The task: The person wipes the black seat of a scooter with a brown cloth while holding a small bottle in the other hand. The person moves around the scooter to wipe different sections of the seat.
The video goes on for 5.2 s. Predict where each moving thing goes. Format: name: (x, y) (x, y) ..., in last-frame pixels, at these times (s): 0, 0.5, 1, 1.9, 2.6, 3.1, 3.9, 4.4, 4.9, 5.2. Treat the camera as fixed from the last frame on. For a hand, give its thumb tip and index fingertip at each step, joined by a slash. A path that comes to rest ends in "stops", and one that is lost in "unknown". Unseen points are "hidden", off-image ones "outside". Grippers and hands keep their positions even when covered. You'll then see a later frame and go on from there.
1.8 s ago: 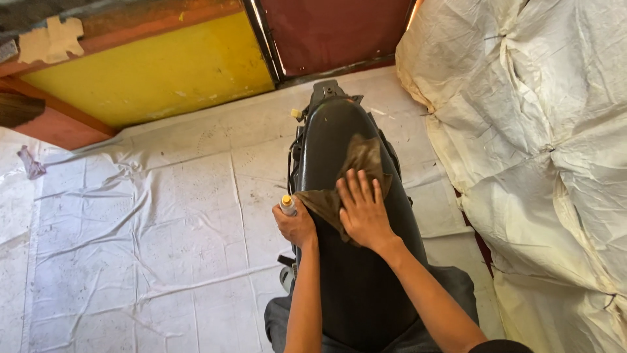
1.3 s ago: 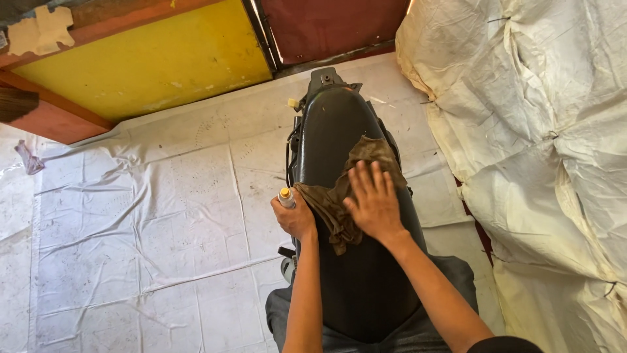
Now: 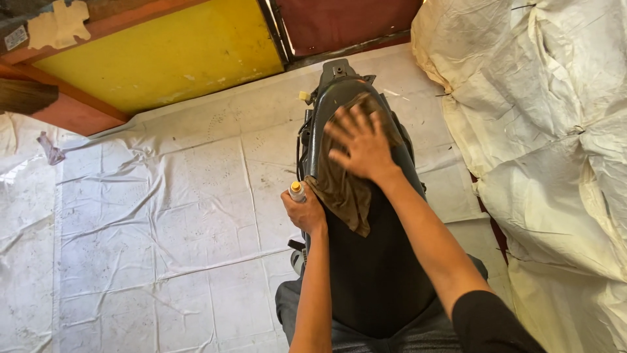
brown cloth: (349, 165) (350, 146) (348, 138) (346, 132) (357, 145) (360, 171) (364, 181) (362, 186) (363, 184) (357, 173)
right hand: (331, 155)/(328, 126) (332, 120)/(341, 89) (317, 130)/(318, 102) (322, 148)/(310, 123) (327, 159)/(327, 128) (341, 189)/(339, 157) (345, 196)/(346, 163) (351, 186)/(356, 152) (349, 173)/(359, 140) (334, 184)/(331, 151)

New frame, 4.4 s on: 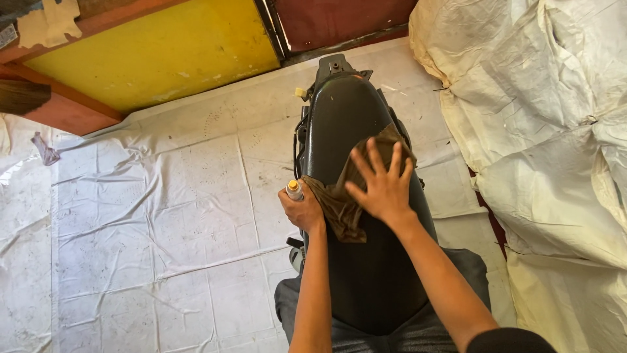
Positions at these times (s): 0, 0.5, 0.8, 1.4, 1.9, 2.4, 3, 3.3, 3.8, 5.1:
brown cloth: (361, 184) (361, 182) (354, 172) (350, 154) (343, 136) (338, 133) (343, 131) (348, 132) (352, 148) (358, 174)
right hand: (349, 185)/(353, 151) (347, 172)/(356, 138) (332, 183)/(328, 150) (320, 143)/(328, 108) (309, 139)/(309, 101) (304, 126)/(303, 90) (319, 111)/(329, 78) (332, 121)/(341, 83) (333, 145)/(346, 109) (357, 161)/(371, 131)

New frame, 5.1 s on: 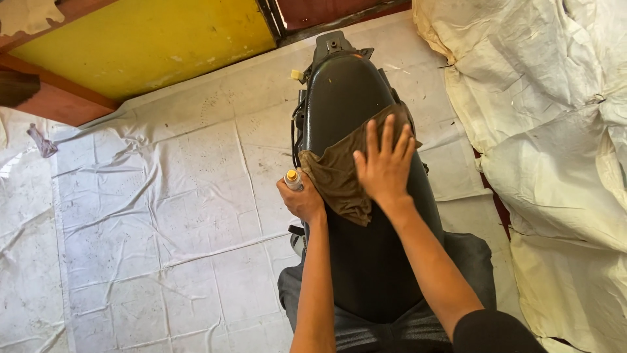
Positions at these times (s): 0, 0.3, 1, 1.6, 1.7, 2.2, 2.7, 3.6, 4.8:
brown cloth: (357, 165) (356, 169) (356, 164) (350, 139) (349, 133) (343, 126) (341, 118) (341, 121) (350, 137)
right hand: (356, 151)/(370, 119) (368, 153)/(388, 120) (338, 173)/(332, 139) (326, 115)/(340, 81) (312, 135)/(320, 99) (306, 121)/(307, 80) (309, 121)/(304, 79) (327, 96)/(336, 60) (325, 138)/(326, 105)

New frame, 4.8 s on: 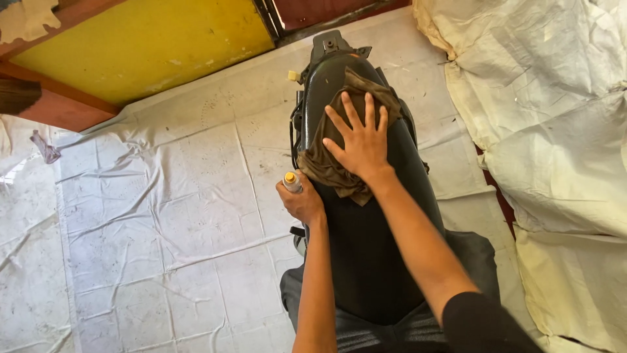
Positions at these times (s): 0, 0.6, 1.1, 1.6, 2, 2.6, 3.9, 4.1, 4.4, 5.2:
brown cloth: (351, 139) (359, 164) (364, 180) (363, 181) (365, 179) (359, 163) (346, 130) (347, 127) (340, 116) (346, 111)
right hand: (326, 141)/(327, 108) (334, 171)/(333, 141) (347, 191)/(348, 161) (355, 183)/(357, 154) (347, 176)/(352, 143) (339, 137)/(349, 102) (314, 111)/(316, 73) (320, 113)/(312, 80) (301, 125)/(295, 96) (323, 132)/(312, 102)

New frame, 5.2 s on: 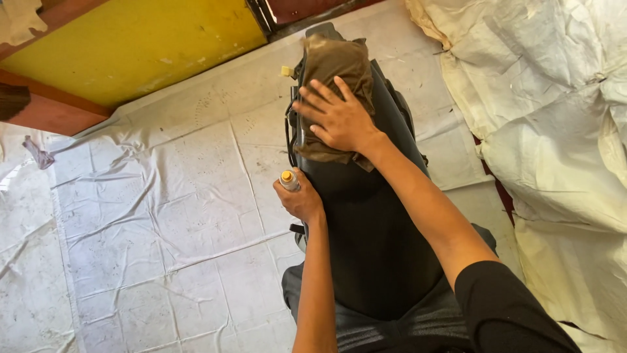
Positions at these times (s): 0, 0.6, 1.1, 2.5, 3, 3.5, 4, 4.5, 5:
brown cloth: (335, 98) (348, 104) (351, 107) (351, 133) (357, 150) (367, 155) (367, 146) (351, 132) (337, 111)
right hand: (313, 121)/(300, 90) (331, 92)/(343, 55) (326, 107)/(333, 69) (326, 176)/(315, 145) (338, 186)/(327, 156) (344, 162)/(341, 130) (332, 143)/(331, 111) (309, 154)/(300, 124) (312, 141)/(298, 111)

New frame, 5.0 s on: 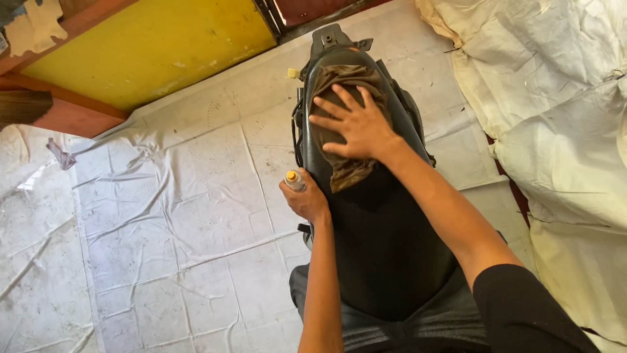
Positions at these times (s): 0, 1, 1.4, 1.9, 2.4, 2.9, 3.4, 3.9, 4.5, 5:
brown cloth: (350, 120) (352, 112) (351, 112) (359, 112) (355, 126) (358, 139) (384, 146) (394, 153) (371, 155) (364, 133)
right hand: (325, 147)/(312, 118) (314, 107)/(319, 71) (316, 110)/(316, 80) (325, 128)/(326, 97) (328, 174)/(319, 146) (342, 179)/(333, 149) (360, 162)/(361, 131) (364, 161)/(364, 132) (338, 175)/(328, 144) (326, 141)/(321, 108)

